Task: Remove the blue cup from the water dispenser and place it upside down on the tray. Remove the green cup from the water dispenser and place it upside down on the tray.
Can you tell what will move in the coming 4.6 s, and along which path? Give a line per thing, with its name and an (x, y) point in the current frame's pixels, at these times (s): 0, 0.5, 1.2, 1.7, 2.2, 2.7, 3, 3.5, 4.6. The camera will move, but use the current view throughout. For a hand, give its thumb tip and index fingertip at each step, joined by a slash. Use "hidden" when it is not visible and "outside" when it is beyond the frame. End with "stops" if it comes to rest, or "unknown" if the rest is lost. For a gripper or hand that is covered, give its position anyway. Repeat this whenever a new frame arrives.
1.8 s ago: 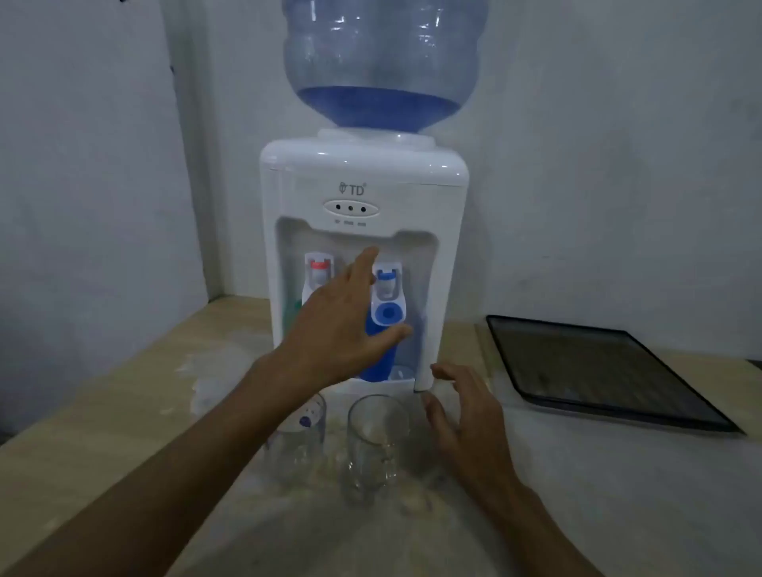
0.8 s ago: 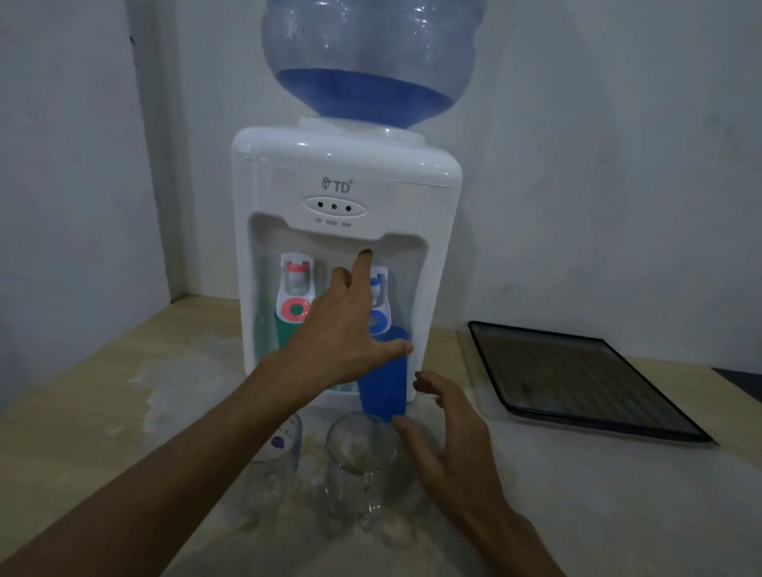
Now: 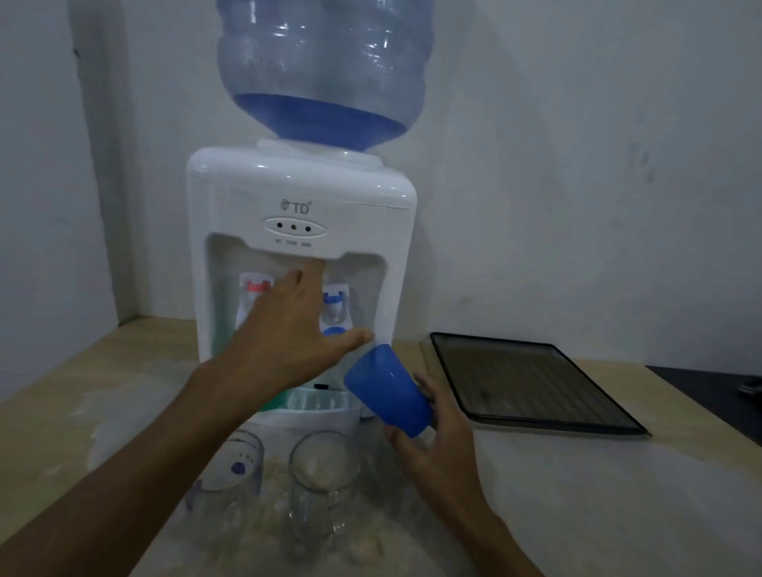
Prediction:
blue plastic cup: (388, 389) (422, 377) (439, 370) (507, 342) (460, 336) (464, 338) stops
green plastic cup: (269, 393) (269, 393) (269, 393) (269, 393) (269, 393) (269, 393) (269, 393) (269, 393) (263, 369)
left hand: (375, 335)/(337, 268) (428, 421)/(430, 308) (435, 381)/(408, 344) (401, 399)/(395, 322) (385, 408)/(388, 327) (382, 410)/(386, 333) (381, 412)/(386, 339) (353, 365)/(365, 303) (276, 358)/(261, 284)
right hand: (389, 429)/(412, 375) (447, 397)/(416, 385) (455, 395)/(438, 361) (516, 342)/(538, 336) (456, 336)/(479, 306) (461, 342)/(479, 310) (465, 348)/(484, 307) (428, 329)/(457, 296) (366, 403)/(372, 368)

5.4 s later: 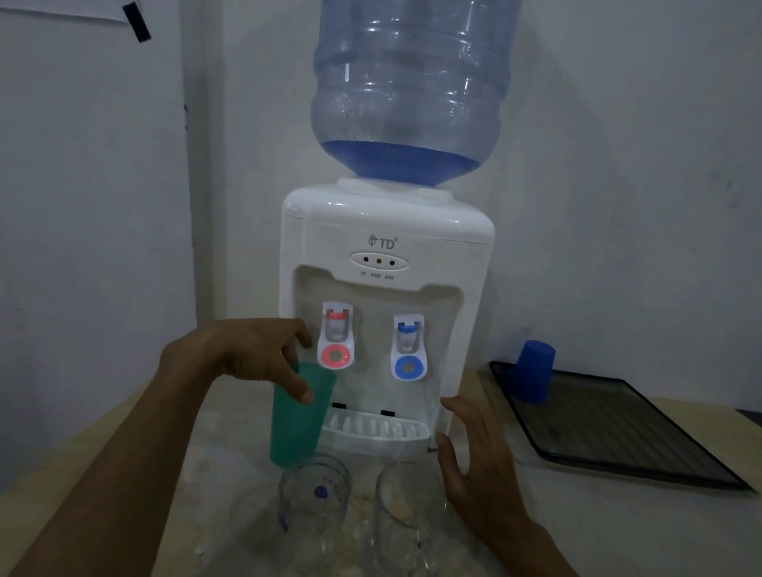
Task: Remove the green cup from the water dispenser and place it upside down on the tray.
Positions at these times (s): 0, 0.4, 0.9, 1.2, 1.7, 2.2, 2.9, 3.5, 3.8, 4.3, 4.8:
green plastic cup: (300, 415) (275, 381) (354, 330) (423, 344) (463, 361) (464, 359) (506, 379) (595, 401) (568, 414) stops
left hand: (312, 397)/(311, 346) (291, 366)/(283, 322) (361, 315)/(355, 267) (432, 336)/(415, 279) (470, 362)/(454, 293) (465, 372)/(451, 313) (499, 424)/(475, 345) (491, 470)/(484, 400) (487, 467)/(477, 399) (468, 457)/(462, 397) (446, 507)/(447, 437)
right hand: (438, 437)/(444, 403) (437, 437)/(443, 403) (450, 429)/(459, 393) (431, 439)/(487, 374) (455, 411)/(494, 368) (490, 393)/(480, 366) (535, 387)/(496, 362) (579, 406)/(628, 390) (552, 421)/(603, 389) (549, 426)/(591, 395) (562, 422)/(603, 394)

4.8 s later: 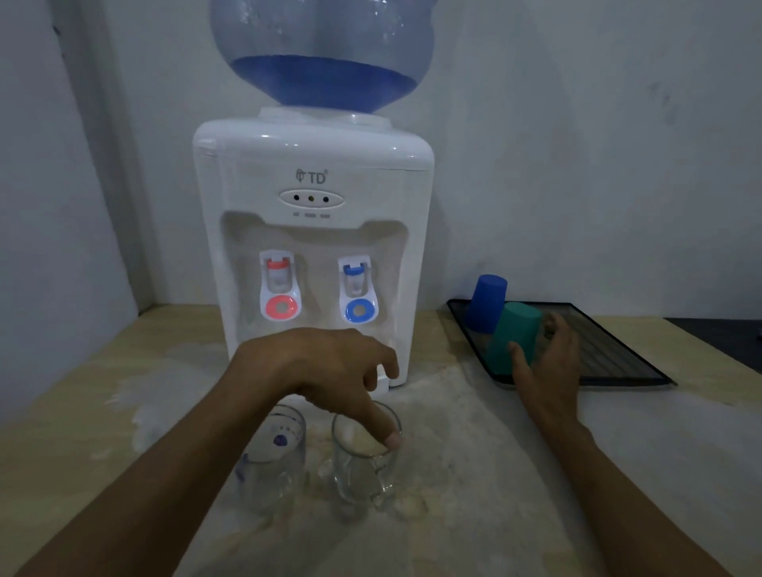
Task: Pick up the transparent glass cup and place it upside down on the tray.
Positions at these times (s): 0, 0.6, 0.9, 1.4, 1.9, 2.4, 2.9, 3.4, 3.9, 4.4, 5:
plain clear glass mug: (364, 453) (364, 453) (364, 453) (364, 453) (399, 453) (435, 430) (431, 424) (423, 404) (408, 391) stops
left hand: (399, 434)/(401, 372) (391, 434)/(378, 356) (392, 467)/(362, 374) (430, 492)/(380, 392) (452, 524)/(406, 398) (473, 480)/(459, 371) (461, 434)/(417, 375) (456, 414)/(397, 353) (438, 401)/(380, 343) (435, 395)/(383, 346) (406, 374)/(375, 352)
right hand: (513, 346)/(549, 316) (491, 351)/(511, 321) (458, 374)/(464, 341) (453, 383)/(455, 353) (454, 380)/(457, 350) (475, 367)/(481, 340) (473, 367)/(477, 343) (456, 375)/(443, 362) (436, 399)/(410, 383) (431, 419)/(410, 387) (433, 408)/(417, 360)

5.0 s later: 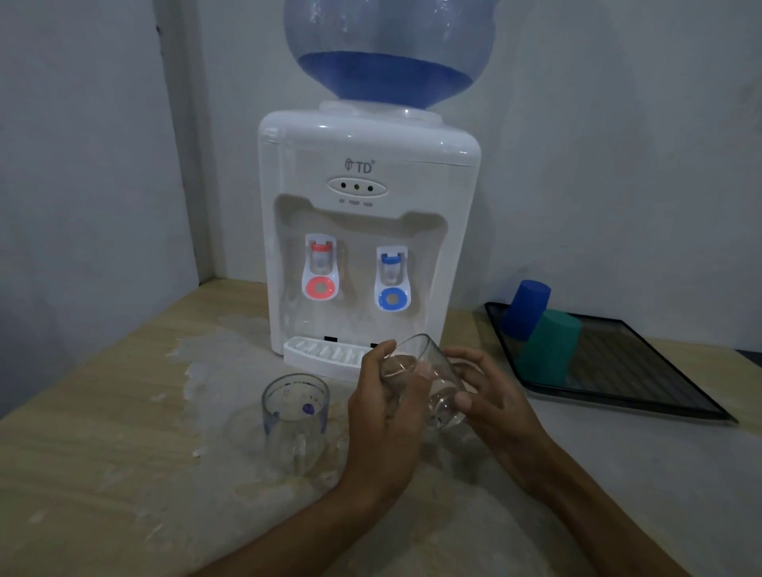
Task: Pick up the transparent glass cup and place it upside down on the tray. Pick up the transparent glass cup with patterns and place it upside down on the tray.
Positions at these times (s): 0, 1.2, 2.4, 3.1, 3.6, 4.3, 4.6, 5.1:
plain clear glass mug: (425, 381) (429, 369) (563, 318) (605, 311) (588, 333) (586, 325) stops
left hand: (427, 361)/(402, 338) (401, 357)/(416, 353) (478, 441)/(451, 388) (476, 441)/(452, 388) (479, 442)/(457, 388) (488, 453)/(469, 400) (490, 451)/(469, 399) (488, 449)/(477, 408)
right hand: (450, 397)/(443, 352) (436, 401)/(448, 351) (556, 330)/(599, 306) (606, 324)/(609, 293) (593, 317)/(574, 304) (577, 321)/(579, 299) (580, 321)/(584, 295) (536, 310)/(535, 288)

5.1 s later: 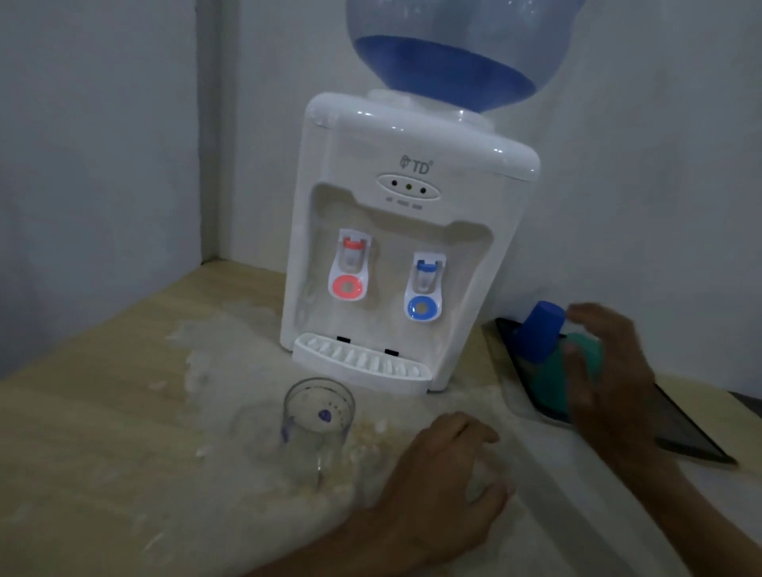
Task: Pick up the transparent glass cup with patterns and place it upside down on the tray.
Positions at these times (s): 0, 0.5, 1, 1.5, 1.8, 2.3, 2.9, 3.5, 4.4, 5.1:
clear glass mug with purple patterns: (316, 432) (316, 432) (316, 432) (319, 433) (343, 427) (408, 426) (449, 446) (494, 406) (488, 426) (687, 389)
left hand: (520, 484)/(505, 436) (505, 460)/(485, 452) (396, 430)/(364, 360) (375, 451)/(336, 390) (389, 422)/(360, 373) (454, 411)/(418, 376) (454, 386)/(432, 381) (477, 393)/(455, 356) (501, 458)/(481, 391) (506, 479)/(482, 410)
right hand: (576, 340)/(575, 317) (473, 435)/(471, 399) (478, 426)/(469, 404) (473, 430)/(465, 409) (472, 432)/(463, 408) (458, 443)/(455, 407) (487, 442)/(460, 402) (472, 445)/(476, 389) (467, 454)/(480, 387) (689, 372)/(705, 380)

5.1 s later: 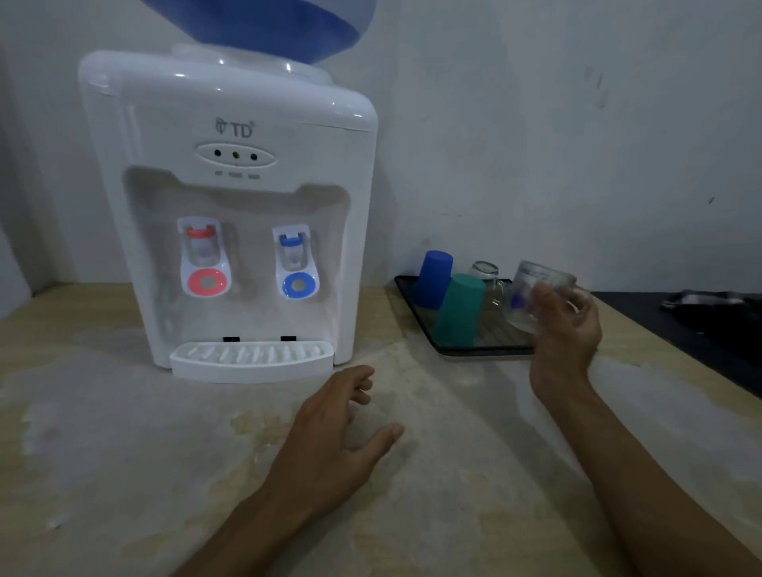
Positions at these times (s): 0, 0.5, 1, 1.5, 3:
clear glass mug with purple patterns: (541, 299) (555, 298) (514, 304) (505, 311) (500, 309)
left hand: (406, 426)/(377, 368) (403, 423)/(382, 372) (402, 426)/(385, 378) (403, 428)/(387, 390) (407, 436)/(390, 406)
right hand: (541, 284)/(556, 287) (555, 292)/(556, 287) (533, 308)/(498, 305) (529, 319)/(496, 311) (499, 320)/(494, 288)

